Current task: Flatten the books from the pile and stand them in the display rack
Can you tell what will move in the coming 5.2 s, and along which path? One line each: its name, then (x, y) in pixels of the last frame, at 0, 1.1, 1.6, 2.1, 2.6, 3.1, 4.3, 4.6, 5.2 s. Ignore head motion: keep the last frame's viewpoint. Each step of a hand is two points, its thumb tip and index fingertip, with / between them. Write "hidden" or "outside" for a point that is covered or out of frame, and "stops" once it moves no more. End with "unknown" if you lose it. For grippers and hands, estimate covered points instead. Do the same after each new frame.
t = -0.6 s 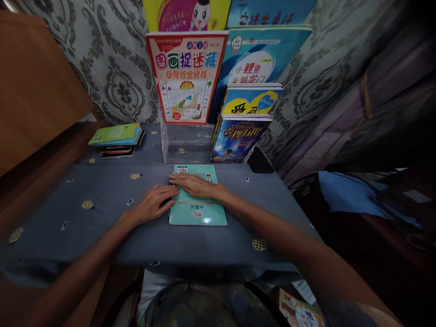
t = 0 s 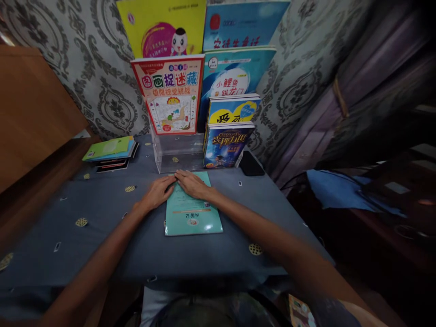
teal and white Journey to the West book: (192, 201) (192, 201) (192, 206) (197, 236) (198, 255) (199, 256) (190, 192) (193, 205) (191, 209)
left hand: (174, 186)/(178, 180) (196, 185)/(198, 176) (184, 188)/(184, 178) (186, 215)/(185, 199) (186, 232)/(186, 211) (185, 231)/(185, 211) (159, 174)/(173, 178) (175, 186)/(176, 197) (172, 191)/(174, 183)
right hand: (177, 181)/(173, 175) (197, 182)/(196, 172) (197, 186)/(197, 175) (201, 209)/(198, 194) (240, 260)/(218, 240) (231, 273)/(212, 256) (210, 179)/(201, 184) (203, 187)/(206, 199) (188, 193)/(185, 192)

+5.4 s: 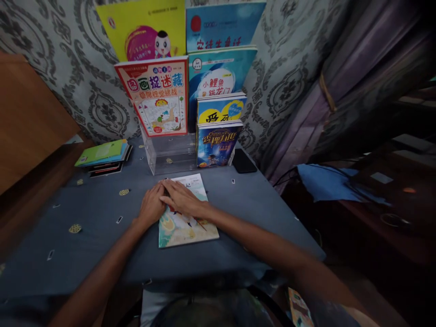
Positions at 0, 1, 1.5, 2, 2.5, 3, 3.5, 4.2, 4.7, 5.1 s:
left hand: (164, 195)/(168, 185) (165, 192)/(168, 184) (181, 189)/(186, 181) (195, 183)/(201, 178) (196, 184)/(202, 179) (197, 187)/(204, 182) (198, 200)/(207, 195) (202, 220)/(211, 213) (202, 243)/(215, 232) (206, 254)/(214, 235)
right hand: (160, 197)/(159, 183) (186, 190)/(186, 179) (202, 174)/(194, 171) (204, 173)/(196, 171) (205, 197)/(196, 189) (209, 209)/(199, 198) (211, 217)/(201, 205) (217, 237)/(204, 222) (222, 254)/(207, 235) (221, 258)/(207, 238)

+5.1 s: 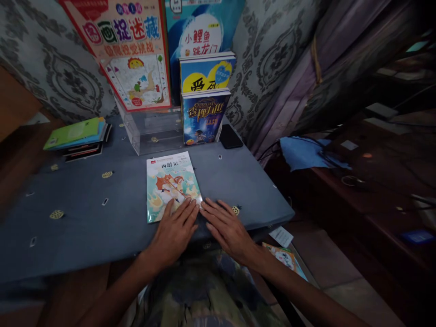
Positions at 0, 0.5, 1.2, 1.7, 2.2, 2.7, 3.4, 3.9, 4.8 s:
teal and white Journey to the West book: (172, 185) (171, 184) (172, 184) (171, 185) (171, 184) (174, 185) (173, 186) (174, 187) (163, 181)
left hand: (194, 223)/(202, 207) (179, 230)/(185, 212) (156, 238)/(161, 218) (157, 237)/(162, 217) (165, 214)/(171, 200) (163, 180)/(167, 172) (160, 180)/(157, 169) (149, 170)/(149, 167) (145, 164)/(145, 161)
right hand: (208, 225)/(195, 209) (207, 225)/(195, 208) (162, 241)/(157, 219) (190, 233)/(180, 211) (180, 217)/(172, 201) (174, 180)/(167, 171) (182, 175)/(182, 163) (183, 175)/(183, 164) (173, 163)/(171, 161)

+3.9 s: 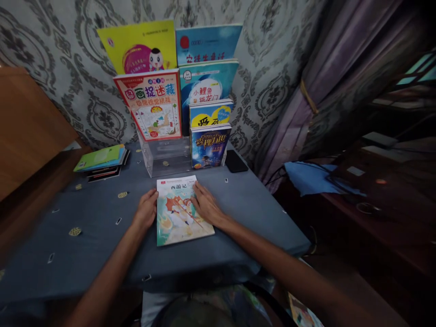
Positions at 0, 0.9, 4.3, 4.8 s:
teal and white Journey to the West book: (182, 209) (172, 203) (163, 199) (167, 201)
left hand: (160, 191)/(160, 189) (157, 185)/(157, 183) (146, 179)/(161, 177) unknown
right hand: (191, 197)/(191, 186) (182, 185)/(180, 184) (178, 181)/(167, 189) (180, 184)/(173, 177)

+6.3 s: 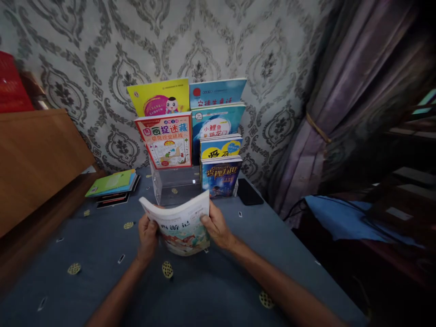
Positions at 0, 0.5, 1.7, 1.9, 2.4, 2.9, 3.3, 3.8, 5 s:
teal and white Journey to the West book: (180, 226) (182, 228) (183, 220) (183, 219) (179, 214) (173, 206) (167, 162) (175, 203) (167, 143)
left hand: (158, 217)/(163, 217) (159, 218)/(164, 219) (160, 213)/(166, 212) (160, 215)/(165, 215) (158, 211)/(163, 212) (151, 205)/(157, 204) (142, 164)/(147, 165) (154, 198)/(160, 195) (143, 145)/(146, 152)
right hand: (200, 214)/(189, 204) (201, 220)/(194, 214) (198, 213)/(194, 209) (199, 212)/(194, 207) (198, 209)/(194, 207) (193, 203)/(191, 202) (188, 164)/(188, 164) (194, 199)/(191, 196) (187, 142)/(188, 141)

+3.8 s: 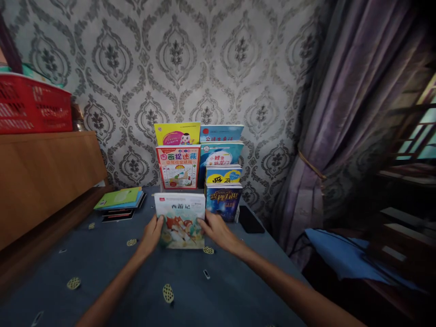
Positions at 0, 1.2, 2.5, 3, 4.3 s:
teal and white Journey to the West book: (181, 221) (181, 167) (181, 166) (180, 166) (177, 162)
left hand: (164, 213)/(168, 212) (162, 167)/(162, 173) (164, 166)/(164, 166) (164, 165)/(163, 169) (164, 157)/(161, 158)
right hand: (199, 219)/(196, 216) (196, 168)/(197, 167) (198, 168)/(198, 167) (197, 166)/(196, 164) (197, 154)/(194, 146)

